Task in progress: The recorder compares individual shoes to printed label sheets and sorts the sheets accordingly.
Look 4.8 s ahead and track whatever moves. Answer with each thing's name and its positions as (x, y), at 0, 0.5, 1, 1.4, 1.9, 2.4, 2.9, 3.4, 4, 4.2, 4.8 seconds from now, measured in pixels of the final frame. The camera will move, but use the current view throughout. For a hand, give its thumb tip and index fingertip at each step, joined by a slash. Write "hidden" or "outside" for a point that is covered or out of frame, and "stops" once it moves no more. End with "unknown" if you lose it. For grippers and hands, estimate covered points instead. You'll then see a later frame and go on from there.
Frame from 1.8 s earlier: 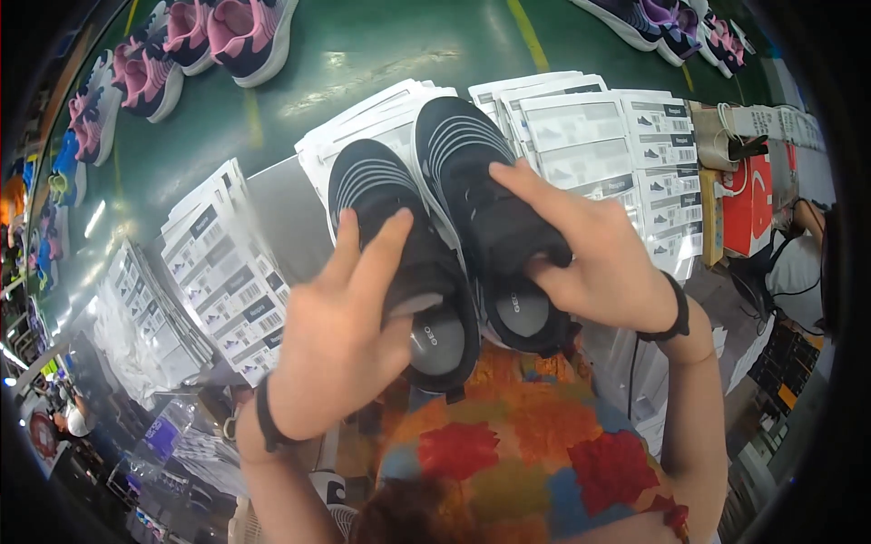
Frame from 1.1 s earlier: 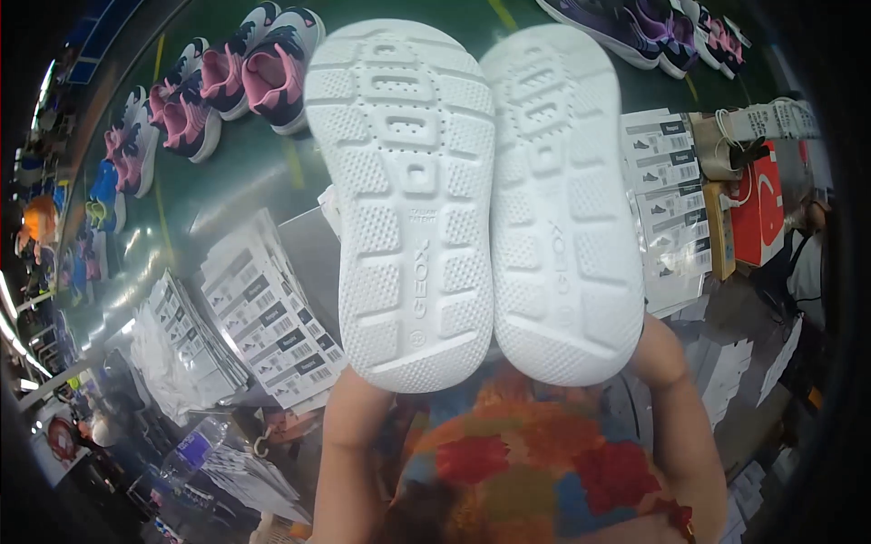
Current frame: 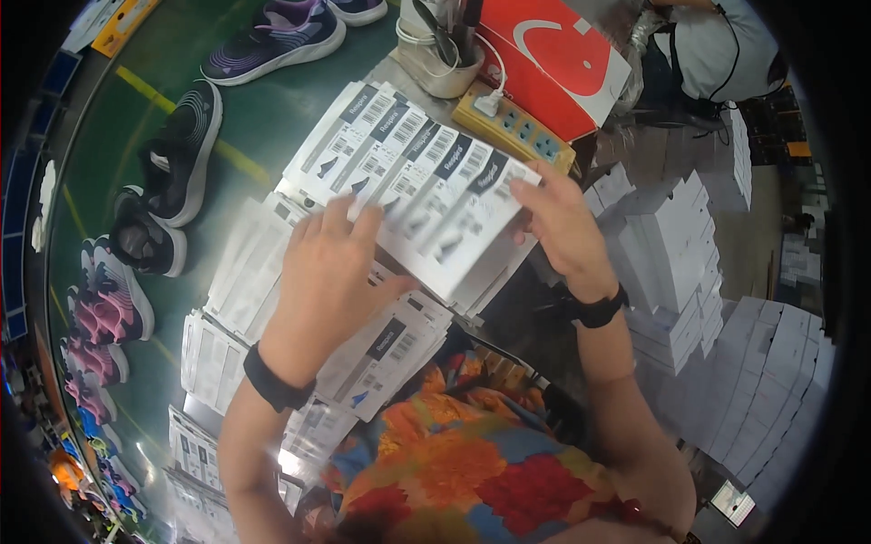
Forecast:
navy and pink sneaker: (95, 296) (95, 296) (95, 296) (95, 296) (95, 296) (95, 296) (95, 296) (95, 296) (95, 296) (111, 266) (104, 332)
navy and pink sneaker: (122, 291) (122, 291) (122, 291) (122, 291) (122, 291) (122, 291) (122, 291) (122, 291) (125, 235) (133, 213) (145, 192)
bunch of printed label sheets: (411, 184) (354, 141) (363, 143) (327, 144) (331, 140) (394, 200) stops
shoe barcode label: hidden hidden (435, 215) (430, 214) (432, 242) (346, 280) (285, 401) (211, 69) (236, 43) stops
stack of mostly used label sheets: (218, 364) (218, 364) (218, 364) (218, 364) (218, 364) (218, 364) (218, 364) (218, 364) (218, 364) (218, 364) (265, 384)
left hand: (393, 268)/(388, 222) (353, 175)/(345, 170) (362, 203)/(352, 167) (340, 182)/(321, 160) (329, 196)/(324, 168) (304, 426)/(328, 284) (172, 465)/(256, 378) unknown
right hand: (518, 182)/(506, 179) (513, 235)/(532, 207) (542, 204)/(525, 204) (431, 282)/(434, 265) (494, 237)/(493, 233) (372, 378)/(373, 323) (306, 346)/(307, 316) (193, 80)/(228, 39) (147, 280)/(105, 271) (139, 272)/(123, 259) (279, 408)/(251, 379)

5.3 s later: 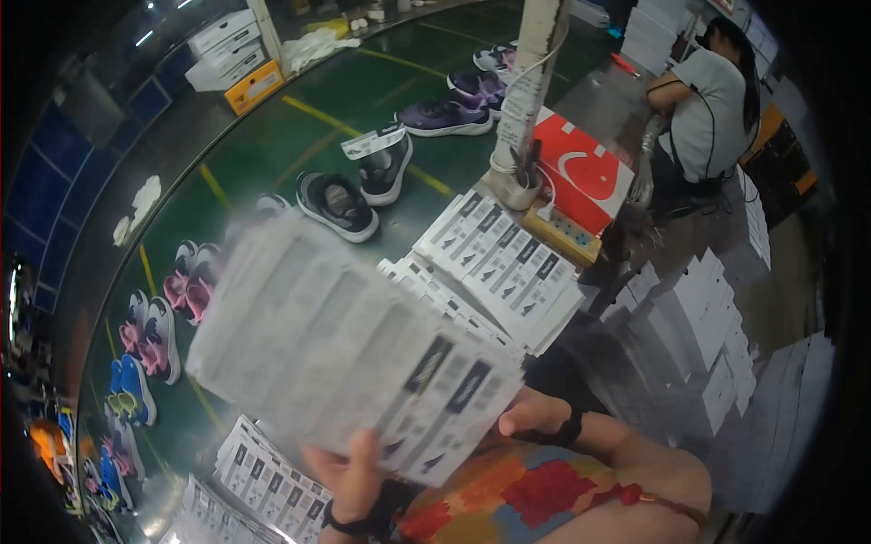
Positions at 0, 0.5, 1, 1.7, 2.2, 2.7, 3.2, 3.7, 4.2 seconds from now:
navy and pink sneaker: (230, 273) (245, 241) (248, 249) (332, 441) (328, 455) (319, 431) (289, 417) (313, 252) (310, 256)
navy and pink sneaker: (272, 211) (284, 233) (284, 236) (364, 404) (373, 411) (339, 391) (360, 342) (332, 209) (335, 215)
stack of mostly used label sheets: (351, 347) (630, 180) (593, 171) (587, 181) stops
left hand: (368, 435)/(325, 395) (304, 269)/(268, 228) (301, 272)/(276, 257) (385, 488)/(359, 482) (295, 418)/(291, 419) (342, 457)/(310, 431) (260, 467)/(244, 432) (307, 318)/(303, 295) (284, 489)/(242, 462)
right hand: (490, 426)/(449, 374) (657, 224)/(657, 206) (645, 214)/(641, 240) (402, 434)/(376, 407) (312, 379)/(320, 377) (379, 401)/(346, 382) (397, 335)/(370, 290) (348, 242)/(352, 212) (295, 460)/(277, 446)

